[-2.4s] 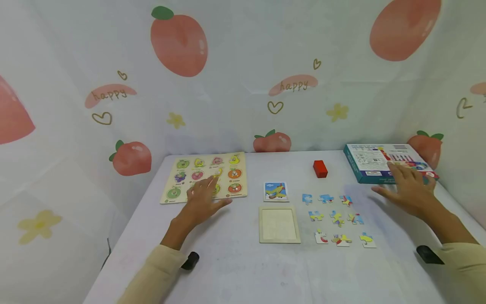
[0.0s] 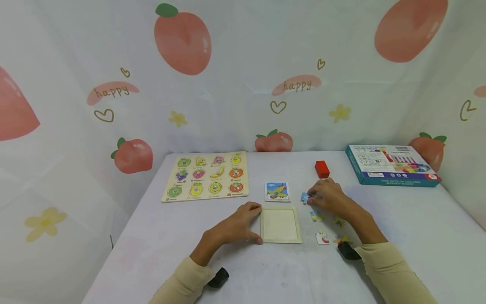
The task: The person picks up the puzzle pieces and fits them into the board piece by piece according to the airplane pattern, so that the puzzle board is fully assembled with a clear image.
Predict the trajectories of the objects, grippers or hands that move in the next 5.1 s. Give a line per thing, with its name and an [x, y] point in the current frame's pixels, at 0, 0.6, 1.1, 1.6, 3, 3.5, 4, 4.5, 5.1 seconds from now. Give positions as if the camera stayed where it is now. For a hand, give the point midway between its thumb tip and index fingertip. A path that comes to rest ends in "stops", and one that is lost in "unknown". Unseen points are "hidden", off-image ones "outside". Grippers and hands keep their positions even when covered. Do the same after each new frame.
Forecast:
blue corner puzzle piece with cloud: [305, 198] [285, 207] [271, 212] stops
right hand: [306, 200] [287, 209] [274, 215] [271, 217] [278, 210] [302, 201] [321, 200] [327, 202] [327, 203]

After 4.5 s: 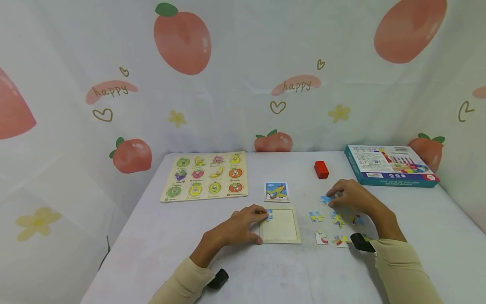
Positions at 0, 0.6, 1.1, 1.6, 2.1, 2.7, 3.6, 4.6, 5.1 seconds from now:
blue sky edge puzzle piece: [326, 199] [325, 200] [315, 198] [293, 205] [278, 212] stops
right hand: [327, 203] [326, 203] [315, 201] [293, 208] [280, 215] [278, 217] [276, 217] [298, 207] [329, 203]

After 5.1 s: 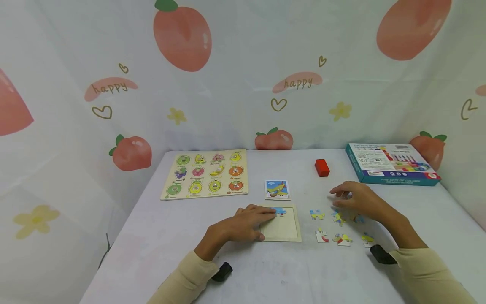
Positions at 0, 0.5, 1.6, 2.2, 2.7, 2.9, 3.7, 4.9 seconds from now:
corner puzzle piece with red airplane tail: [345, 197] [348, 199] [348, 201] [343, 202] [321, 204] [311, 206] [290, 211] [289, 212]
right hand: [330, 202] [348, 202] [351, 205] [344, 204] [321, 207] [311, 209] [292, 214] [286, 217]

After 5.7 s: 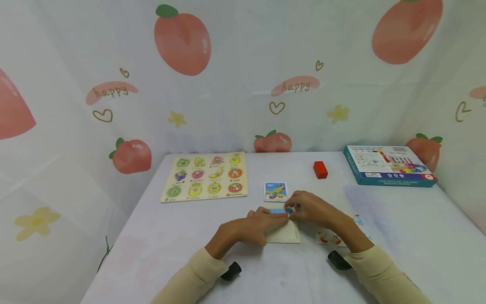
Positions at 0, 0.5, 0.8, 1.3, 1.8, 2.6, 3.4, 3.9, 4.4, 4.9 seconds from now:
blue and yellow edge puzzle piece: [315, 216] [315, 216] [315, 216] [314, 216] [313, 216] [289, 216] [269, 222] stops
left hand: [275, 232] [275, 230] [271, 228] [266, 228] stops
right hand: [285, 216] [306, 213] [315, 219] [315, 222] [313, 222] [291, 219] [270, 225] stops

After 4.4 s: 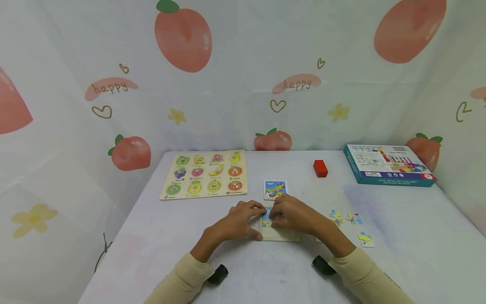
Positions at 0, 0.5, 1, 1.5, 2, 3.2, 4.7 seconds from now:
center puzzle piece with yellow airplane body: [336, 217] [336, 217] [336, 217] [336, 217] hidden [336, 216] [313, 215]
right hand: [270, 224] [268, 225] [269, 225] [276, 218] [303, 217] [337, 222] [314, 220]

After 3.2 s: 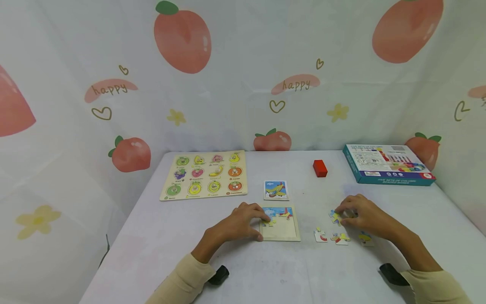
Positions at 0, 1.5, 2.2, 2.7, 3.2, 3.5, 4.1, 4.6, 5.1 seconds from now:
center puzzle piece with yellow airplane body: [336, 216] [313, 214] [286, 217] [277, 220] stops
right hand: [337, 221] [314, 219] [288, 220] [280, 224] stops

